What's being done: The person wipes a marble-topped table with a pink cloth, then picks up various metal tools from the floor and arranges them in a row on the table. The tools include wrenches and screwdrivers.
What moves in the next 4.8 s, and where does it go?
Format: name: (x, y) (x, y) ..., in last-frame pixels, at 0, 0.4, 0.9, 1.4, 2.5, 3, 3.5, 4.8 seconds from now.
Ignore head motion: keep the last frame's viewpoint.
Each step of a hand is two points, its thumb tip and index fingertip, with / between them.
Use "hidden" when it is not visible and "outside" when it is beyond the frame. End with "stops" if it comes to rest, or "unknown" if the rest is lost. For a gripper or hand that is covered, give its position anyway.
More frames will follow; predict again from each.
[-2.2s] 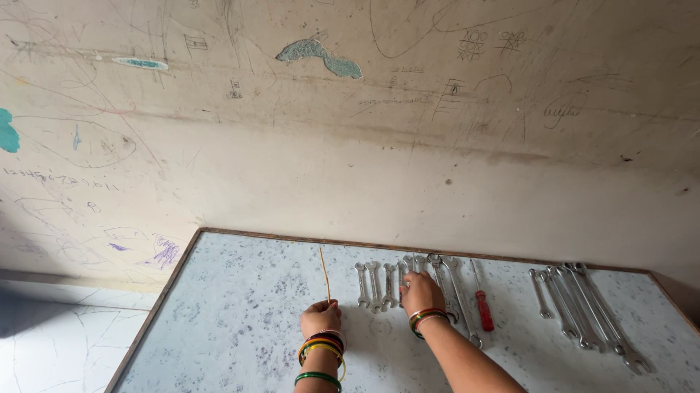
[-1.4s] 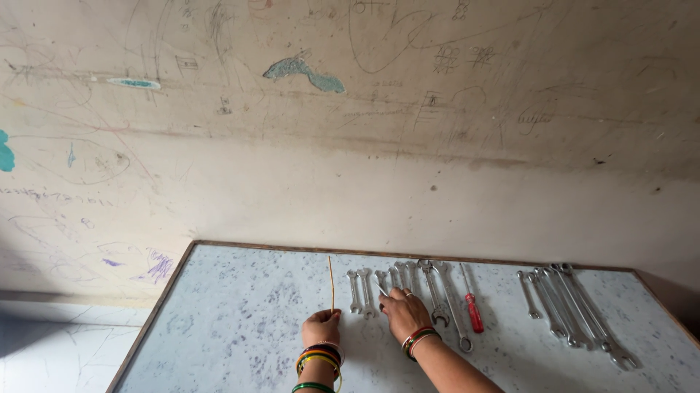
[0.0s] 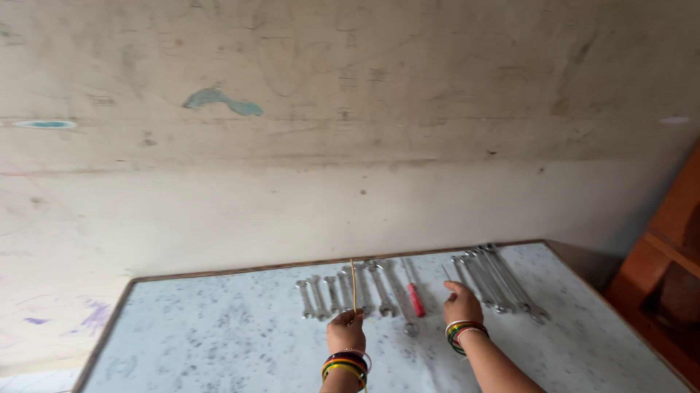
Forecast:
thin yellow stick: (354, 290) (382, 330) (369, 346) (393, 352) (425, 267) (433, 277) stops
thin metal rod tool: (448, 278) (437, 283) (425, 284) stops
left hand: (358, 315)/(358, 312) (386, 345)/(380, 342) (374, 366)/(368, 362) (391, 364)/(387, 363) (411, 360)/(398, 340) outside/(387, 338) outside outside
right hand: (453, 295)/(446, 283) (439, 308)/(430, 289) (436, 305)/(433, 288) (389, 354)/(391, 354) (425, 275)/(426, 278) (479, 337)/(477, 331) outside outside

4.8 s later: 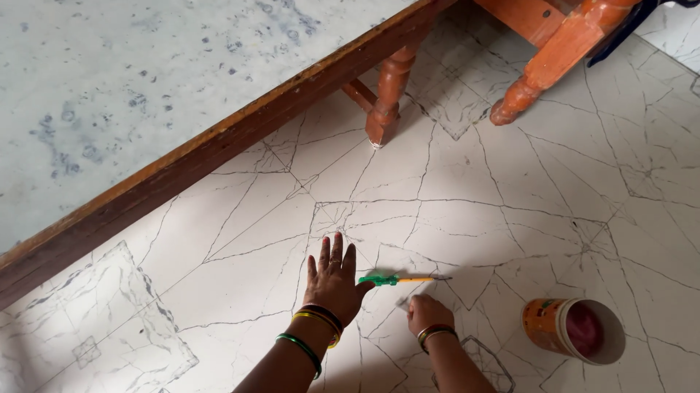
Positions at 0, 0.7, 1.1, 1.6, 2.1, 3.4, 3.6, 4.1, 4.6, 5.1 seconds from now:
green-handled screwdriver with yellow shaft: (402, 279) (401, 281) (455, 229) hidden hidden outside (36, 0) (58, 10) (48, 17) (47, 4)
small slim silver wrench: (413, 295) hidden hidden hidden hidden outside outside (77, 12) outside outside
left hand: (373, 283)/(348, 245) (369, 295)/(347, 249) (386, 283)/(374, 250) unknown
right hand: (412, 310)/(415, 308) (411, 280)/(403, 274) (472, 254)/(441, 248) unknown

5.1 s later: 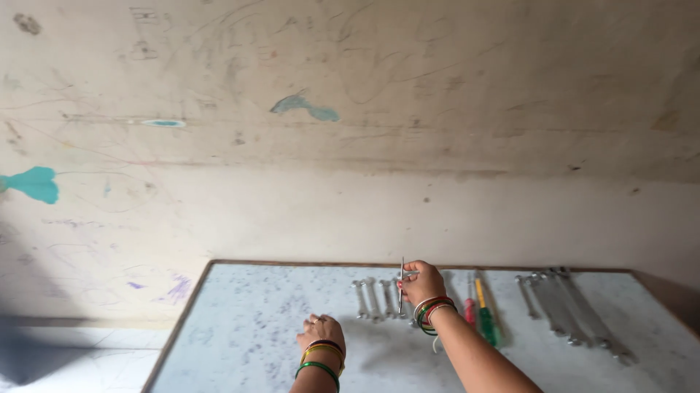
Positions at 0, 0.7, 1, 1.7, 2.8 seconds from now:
small slim silver wrench: (401, 286) (351, 285) (351, 283) (347, 293) hidden
left hand: (338, 353)/(317, 319) (337, 358)/(321, 330) (342, 350)/(324, 330) (330, 310)/(301, 287) outside/(354, 374)
right hand: (401, 279)/(402, 269) (351, 292)/(349, 290) (348, 294)/(348, 289) (400, 301)/(421, 274) outside

